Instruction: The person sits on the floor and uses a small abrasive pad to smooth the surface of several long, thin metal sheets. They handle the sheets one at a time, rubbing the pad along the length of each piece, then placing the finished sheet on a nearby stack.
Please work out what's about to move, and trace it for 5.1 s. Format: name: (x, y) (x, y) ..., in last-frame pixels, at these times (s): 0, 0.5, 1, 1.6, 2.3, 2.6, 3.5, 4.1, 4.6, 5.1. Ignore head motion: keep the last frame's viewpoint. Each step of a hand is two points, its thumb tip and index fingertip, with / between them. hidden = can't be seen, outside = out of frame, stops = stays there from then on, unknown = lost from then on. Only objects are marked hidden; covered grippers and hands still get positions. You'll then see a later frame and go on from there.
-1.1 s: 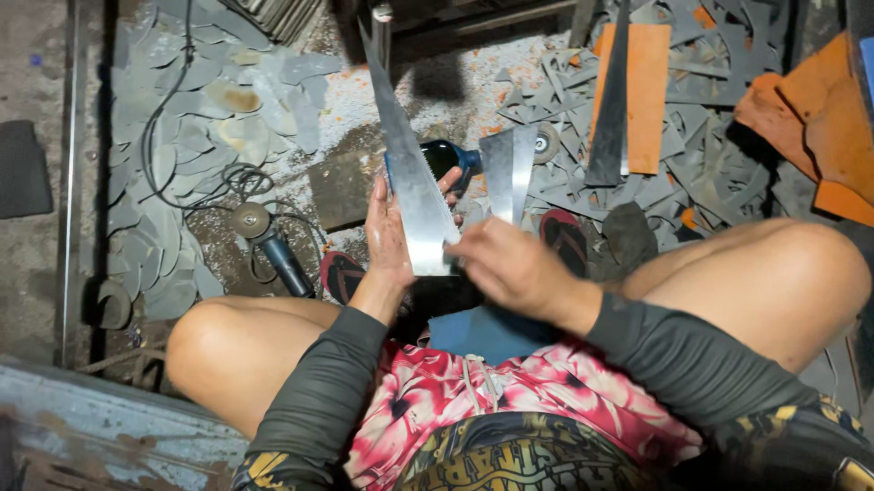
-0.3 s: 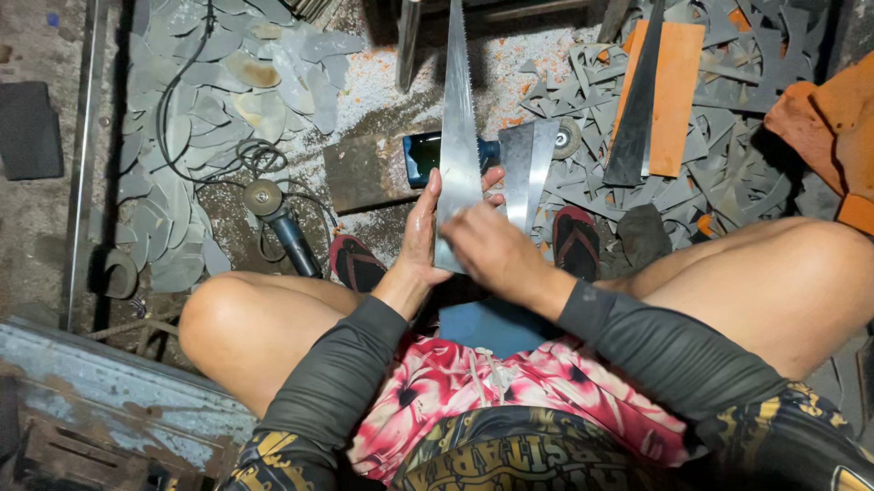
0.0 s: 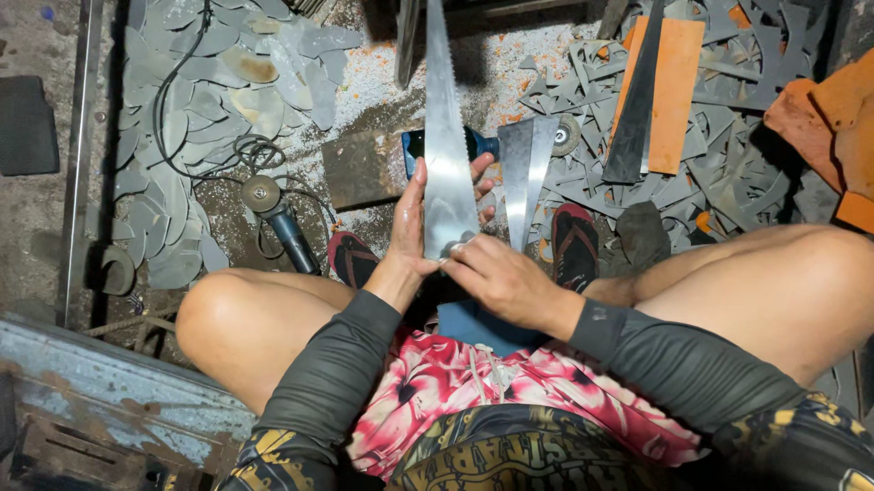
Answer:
long tapered steel saw blade: (445, 136) (481, 144) (514, 152) (528, 157) (532, 190) (547, 167) (482, 172) (514, 199) (583, 155) (654, 81)
small dark green abrasive pad: (457, 245) hidden hidden hidden (723, 24) hidden hidden (576, 124) outside outside
left hand: (415, 159)/(472, 152) (447, 171)/(512, 182) (472, 207)/(501, 201) (471, 209)/(501, 207) (486, 267)/(522, 222) (488, 269)/(522, 235) (482, 207)/(493, 220) (489, 231)/(499, 255) (566, 171)/(558, 173) (654, 92)/(643, 93)
right hand: (465, 285)/(446, 263) (485, 263)/(464, 239) (496, 244)/(489, 205) (497, 256)/(486, 220) (708, 43)/(708, 27) (525, 233)/(516, 194) (484, 304)/(462, 284) (587, 137)/(585, 121) outside outside

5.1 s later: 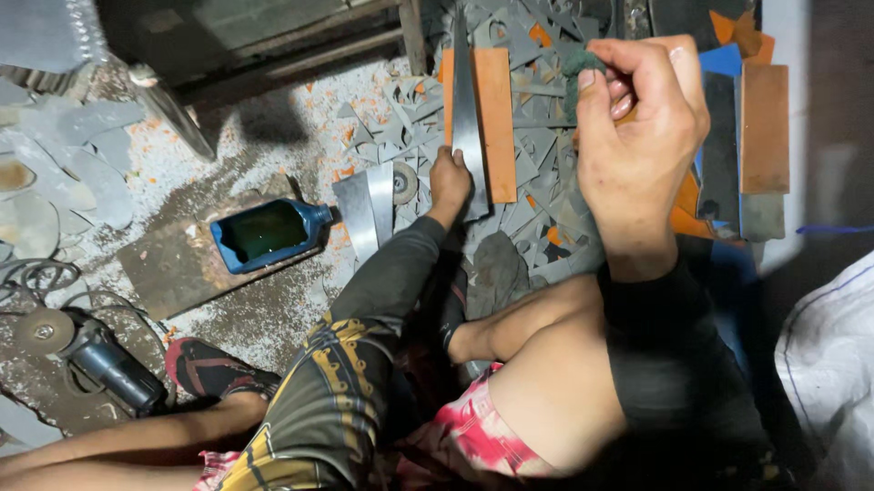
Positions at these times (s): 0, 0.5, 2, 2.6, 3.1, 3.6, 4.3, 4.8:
long tapered steel saw blade: (359, 225) (360, 239) (272, 352) outside outside outside outside outside
small dark green abrasive pad: (580, 75) (550, 68) (483, 131) (272, 213) (58, 320) hidden hidden hidden
left hand: (461, 142)/(454, 141) (382, 260)/(352, 269) (304, 262)/(336, 248) outside outside outside outside outside
right hand: (596, 80)/(597, 64) (576, 94)/(567, 74) (490, 142)/(493, 126) (278, 205)/(270, 201) (63, 326)/(49, 308) outside (247, 241)/(243, 236) (253, 242)/(251, 240)

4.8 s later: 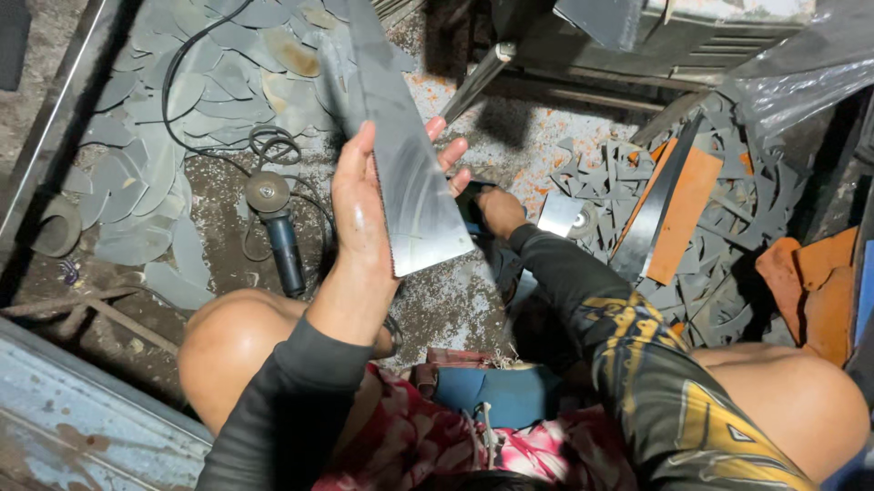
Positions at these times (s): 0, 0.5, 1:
long tapered steel saw blade: (392, 123) (454, 137) (563, 175)
small dark green abrasive pad: hidden (531, 298) (591, 314)
left hand: (359, 126)/(417, 112) (414, 166)/(485, 130) (521, 206)/(579, 183)
right hand: (480, 208)/(476, 205) (549, 313)/(549, 291) (578, 358)/(570, 332)

